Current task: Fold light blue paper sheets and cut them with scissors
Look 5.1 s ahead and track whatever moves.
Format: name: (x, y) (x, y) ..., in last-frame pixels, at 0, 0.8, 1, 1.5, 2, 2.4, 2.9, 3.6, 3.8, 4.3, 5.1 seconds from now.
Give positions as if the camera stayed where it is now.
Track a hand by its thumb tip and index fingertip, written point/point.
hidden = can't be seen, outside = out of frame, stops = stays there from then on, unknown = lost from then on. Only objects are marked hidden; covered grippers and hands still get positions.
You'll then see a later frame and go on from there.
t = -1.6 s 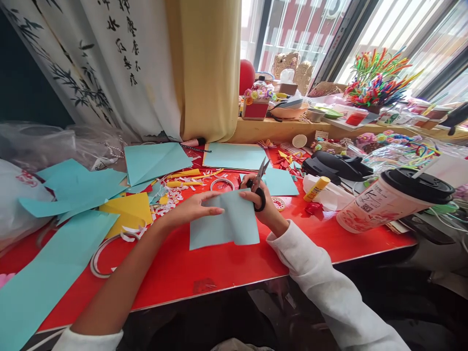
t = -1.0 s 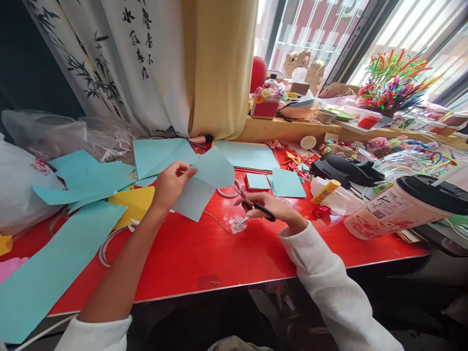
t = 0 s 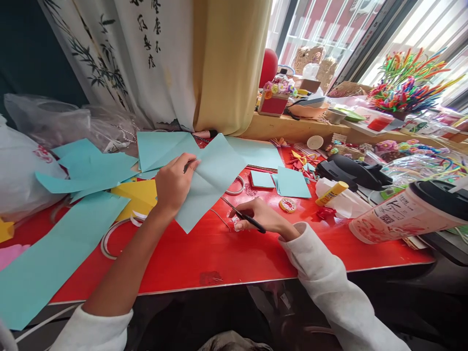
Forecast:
creased light blue paper sheet: (208, 180) (212, 186) (211, 187) (211, 186) (213, 191) (213, 189) (213, 190) (214, 191) (215, 191) (215, 193) (217, 195)
left hand: (198, 162)/(198, 161) (204, 166)/(204, 165) (203, 166)/(204, 165) (203, 166)/(203, 165) (207, 169)/(207, 169) (206, 169)/(207, 170) (208, 170)/(208, 171) (211, 171)/(209, 173) (210, 171)/(210, 173) (212, 173)/(211, 174) (215, 175)/(214, 176)
right hand: (231, 229)/(231, 221) (229, 222)/(232, 222) (228, 222)/(232, 222) (228, 224)/(241, 225) (226, 223)/(236, 225) (226, 224)/(236, 227) (225, 223)/(233, 227) stops

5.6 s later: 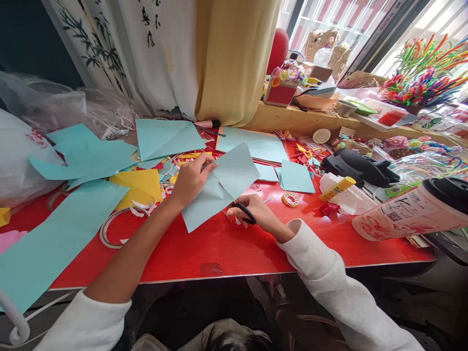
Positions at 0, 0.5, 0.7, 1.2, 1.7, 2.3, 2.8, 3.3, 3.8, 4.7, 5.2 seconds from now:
black-handled scissors: (238, 206) (239, 205) (238, 205) (238, 204) (239, 203) (239, 204) (243, 207) (273, 174) (290, 169) (271, 179) (314, 172)
creased light blue paper sheet: (219, 185) (220, 188) (220, 188) (221, 192) (223, 194) (224, 194) (224, 187) (223, 191) (208, 198) (236, 175) (269, 163)
left hand: (216, 164)/(215, 166) (219, 167)/(219, 168) (218, 167)/(218, 168) (221, 171)/(222, 172) (224, 173)/(224, 175) (225, 168)/(223, 176) (217, 163)/(218, 172) (223, 175)/(225, 165) (210, 188)/(215, 176) (223, 167)/(219, 164) (258, 162)/(252, 164)
right hand: (224, 211)/(236, 218) (224, 212)/(237, 218) (224, 211)/(238, 219) (225, 209)/(239, 219) (225, 207)/(239, 219) (226, 206)/(239, 216) (228, 210)/(237, 218) (256, 178)/(257, 167) (270, 171)/(275, 160) (260, 174)/(258, 170) (292, 167)/(312, 154)

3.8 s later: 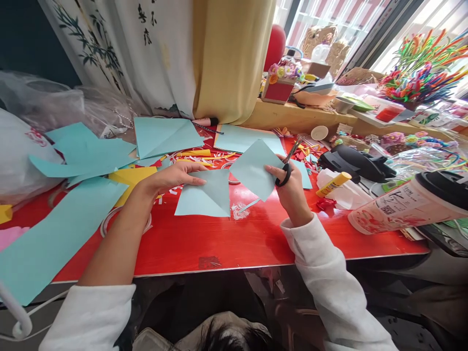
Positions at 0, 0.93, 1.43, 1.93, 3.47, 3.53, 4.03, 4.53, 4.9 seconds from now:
black-handled scissors: (286, 165) (268, 174) (308, 167) (300, 178) (288, 214) stops
creased light blue paper sheet: (205, 194) (233, 171) (266, 159) hidden hidden hidden hidden hidden hidden
stack of light blue paper squares: (301, 175) (301, 175) (301, 175) (301, 175) (306, 162) (307, 159) (311, 159) (311, 163) (307, 152)
left hand: (207, 183)/(213, 173) (220, 164)/(217, 160) (255, 158)/(249, 161) unknown
right hand: (266, 166)/(271, 156) (256, 169)/(254, 166) (287, 162)/(306, 149) (289, 180)/(308, 159) (303, 163)/(309, 162) (305, 161)/(307, 161) (311, 164)/(320, 153) (331, 151)/(316, 149) (328, 147)/(319, 144)

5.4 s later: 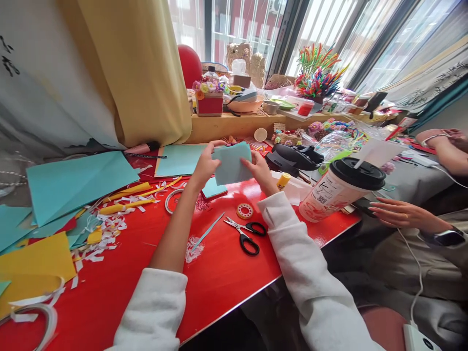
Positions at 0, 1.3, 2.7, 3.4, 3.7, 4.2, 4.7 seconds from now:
stack of light blue paper squares: (233, 164) (246, 176) (249, 168) (245, 172) (245, 171) (242, 173) (243, 174)
left hand: (220, 164)/(226, 146) (240, 174)/(238, 167) (236, 169)/(239, 155) (235, 167)/(237, 167) (232, 159)/(233, 151) (226, 159)/(227, 161) (224, 154)/(226, 160)
right hand: (243, 158)/(242, 152) (249, 173)/(256, 158) (254, 174)/(253, 164) unknown

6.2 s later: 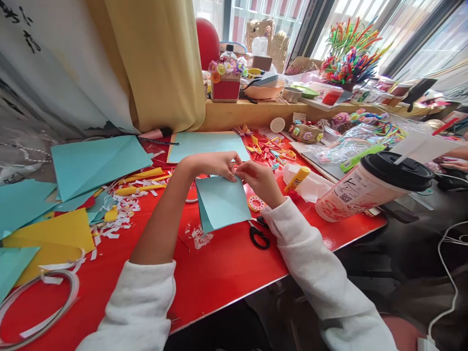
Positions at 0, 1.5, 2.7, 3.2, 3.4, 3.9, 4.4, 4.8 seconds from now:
black-handled scissors: (257, 232) (236, 253) (199, 259) (200, 258) (200, 257) (198, 259) (237, 228) (248, 233)
stack of light blue paper squares: (223, 203) (152, 268) (117, 303) (117, 303) (117, 303) (117, 303) (148, 277) (158, 274)
light blue paper square: hidden hidden (167, 289) (165, 294) (166, 294) (164, 294) (160, 268) hidden
left hand: (235, 181)/(244, 171) (172, 233)/(174, 233) (179, 234)/(184, 221) (179, 237)/(185, 225) (179, 237)/(184, 225) (180, 236)/(185, 224) (174, 232)/(175, 232) (165, 260)/(156, 243)
right hand: (234, 173)/(237, 176) (238, 277)/(225, 241) (195, 276)/(186, 257) (194, 274)/(187, 258) (194, 274)/(188, 259) (190, 274)/(189, 266) (227, 239)/(233, 217) (248, 238)/(249, 225)

